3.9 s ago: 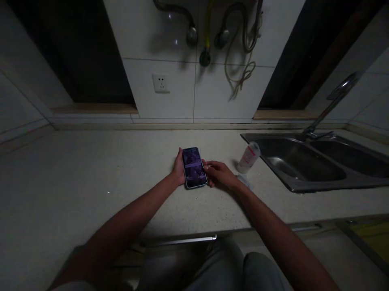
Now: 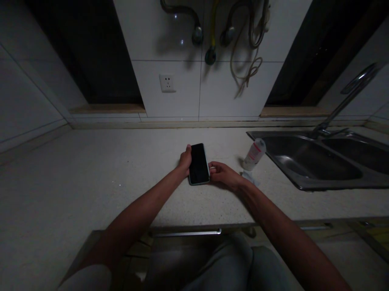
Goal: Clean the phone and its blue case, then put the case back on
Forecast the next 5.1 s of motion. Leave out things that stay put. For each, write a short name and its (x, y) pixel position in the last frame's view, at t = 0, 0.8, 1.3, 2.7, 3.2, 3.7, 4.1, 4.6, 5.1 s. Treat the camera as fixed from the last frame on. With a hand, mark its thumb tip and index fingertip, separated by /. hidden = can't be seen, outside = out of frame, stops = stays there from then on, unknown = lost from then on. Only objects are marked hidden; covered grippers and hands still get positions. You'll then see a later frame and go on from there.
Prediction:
blue phone case: (198, 166) (198, 165) (205, 166) (205, 163) (209, 162) (205, 162) (208, 163) (200, 168) (185, 168)
left hand: (191, 143)/(196, 152) (189, 145)/(199, 154) (190, 145)/(207, 150) (200, 149)/(205, 152) (202, 148)/(203, 148) (202, 147)/(203, 147) (206, 147)/(206, 148) (193, 138)/(202, 150) (183, 152)/(182, 152)
right hand: (208, 180)/(207, 171) (208, 179)/(209, 169) (210, 184)/(210, 171) (210, 177)/(210, 176) (208, 173)/(213, 176) (206, 175)/(210, 174) (207, 173)/(216, 176) (210, 170)/(210, 168) (212, 174)/(211, 167)

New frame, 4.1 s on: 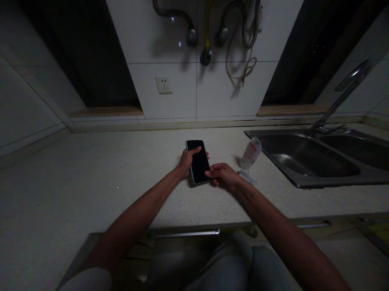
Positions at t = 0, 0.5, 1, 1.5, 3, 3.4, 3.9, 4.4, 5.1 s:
black smartphone: (199, 162) (199, 161) (202, 163) (204, 167) (196, 169) stops
blue phone case: (198, 163) (190, 168) (179, 168) (176, 169) (170, 173) stops
small grey cleaning cloth: (245, 176) (245, 176) (245, 176) (245, 176) (245, 176) (242, 176) (240, 176) (237, 182) (230, 190)
left hand: (202, 148)/(202, 148) (189, 139)/(199, 151) (181, 153)/(179, 153) (181, 154)/(177, 151) (188, 159)/(187, 158) (191, 157)/(186, 155) (212, 169)/(216, 165) (228, 185)/(226, 167) (231, 184)/(228, 182)
right hand: (203, 173)/(213, 176) (206, 170)/(206, 169) (208, 174)/(207, 167) (208, 177)/(209, 170) (207, 173)/(206, 172) (231, 158)/(229, 157) (241, 180)/(240, 180) (250, 177)/(248, 179) (238, 178)/(238, 180)

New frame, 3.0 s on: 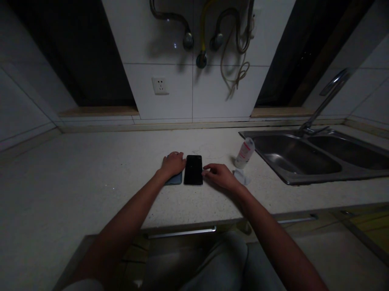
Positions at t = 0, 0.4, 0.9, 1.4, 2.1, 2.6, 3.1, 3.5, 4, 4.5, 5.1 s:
small grey cleaning cloth: (239, 176) (237, 175) (235, 174) (232, 180) (225, 188) (219, 185) (215, 192) (215, 197) (217, 202) (212, 200) (215, 200)
clear bottle with pink label: (244, 153) (244, 153) (244, 153) (244, 153) (244, 153) (244, 153) (249, 156) (237, 167) (233, 173) (232, 174) (236, 169)
left hand: (185, 159)/(183, 158) (188, 158)/(183, 155) (208, 169)/(213, 165) (224, 183)/(222, 166) (227, 182)/(224, 180) (222, 174)/(217, 177) (226, 181)/(224, 179) (228, 178)/(222, 181) (232, 189)/(229, 186) (228, 195)/(230, 186) (229, 195)/(231, 186)
right hand: (203, 172)/(202, 171) (227, 158)/(224, 157) (237, 178)/(235, 179) (245, 175)/(242, 177) (234, 176)/(234, 179) (255, 153)/(261, 153) (247, 156)/(243, 156) (238, 173)/(232, 163) (236, 180)/(226, 169) (233, 181)/(225, 171) (242, 166)/(230, 165)

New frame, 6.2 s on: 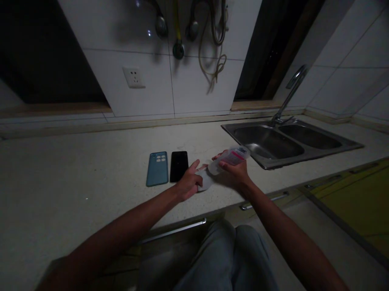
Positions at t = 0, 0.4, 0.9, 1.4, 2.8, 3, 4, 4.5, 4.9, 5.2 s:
blue phone case: (157, 168) (157, 168) (157, 168) (157, 168) (157, 168) (157, 168) (158, 150) (195, 173) (196, 172) (202, 173)
small grey cleaning cloth: (205, 179) (203, 180) (202, 177) (202, 178) (196, 175) (182, 157) hidden hidden (215, 155) (221, 150)
clear bottle with pink label: (229, 160) (225, 161) (224, 162) (236, 153) (237, 147) (232, 146) stops
left hand: (203, 184)/(201, 159) (205, 172)/(206, 164) (199, 165)/(204, 161) (199, 163)/(200, 171) (200, 161)/(203, 170) (191, 155)/(188, 160) (158, 138)/(162, 143) (192, 154)/(198, 156) (191, 152)/(196, 153) (191, 156)/(204, 157)
right hand: (219, 164)/(221, 157) (216, 166)/(219, 157) (216, 167)/(219, 159) (238, 149)/(232, 148) (226, 150)/(232, 147) (223, 151)/(231, 147) (204, 169)/(203, 169) (194, 174)/(194, 174) (212, 154)/(212, 157) (214, 152)/(219, 151)

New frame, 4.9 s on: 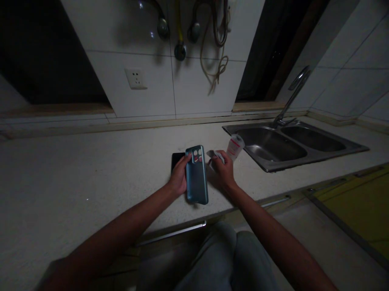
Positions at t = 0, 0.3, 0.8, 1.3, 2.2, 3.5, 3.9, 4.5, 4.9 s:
blue phone case: (196, 175) (202, 176) (201, 179) (200, 182) (197, 176) (197, 177) (199, 183) stops
small grey cleaning cloth: (215, 157) (222, 152) (201, 162) (203, 163) (189, 187) (202, 185) (206, 165) (205, 160) (203, 163)
left hand: (191, 154)/(196, 155) (191, 158)/(205, 159) (193, 159)/(205, 159) (195, 160)/(209, 166) (191, 158)/(207, 163) (190, 159)/(209, 164) (196, 160)/(209, 171) stops
right hand: (213, 156)/(213, 159) (214, 154)/(220, 153) (200, 165)/(199, 168) (208, 159)/(204, 156) (191, 197)/(184, 196) (204, 193)/(199, 193) (210, 161)/(205, 161) (206, 166)/(201, 164) (205, 170)/(200, 171)

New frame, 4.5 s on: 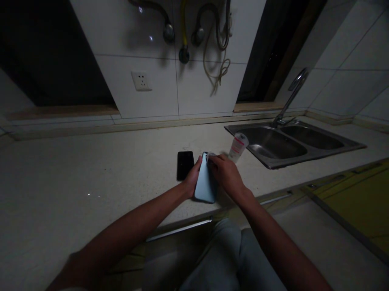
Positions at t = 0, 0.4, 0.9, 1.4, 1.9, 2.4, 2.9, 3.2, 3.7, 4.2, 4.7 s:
small grey cleaning cloth: (211, 158) (209, 160) (212, 161) (205, 156) (206, 184) (215, 163) (224, 160) (223, 170) (217, 162) (211, 172) (203, 172)
left hand: (202, 157)/(217, 167) (201, 158)/(216, 166) (202, 158)/(218, 165) (202, 158)/(216, 162) (193, 156)/(212, 159) (201, 156)/(217, 163) (212, 162)/(212, 165) (211, 169)/(207, 166) (210, 171)/(210, 167) (197, 158)/(214, 165) (198, 157)/(214, 165)
right hand: (212, 163)/(207, 161) (211, 167)/(206, 168) (220, 172)/(214, 168) (206, 167)/(199, 167) (209, 194)/(207, 198) (221, 168)/(217, 168) (226, 158)/(228, 159) (222, 160)/(223, 162) (216, 166)/(214, 158) (211, 191)/(204, 179) (203, 193)/(195, 179)

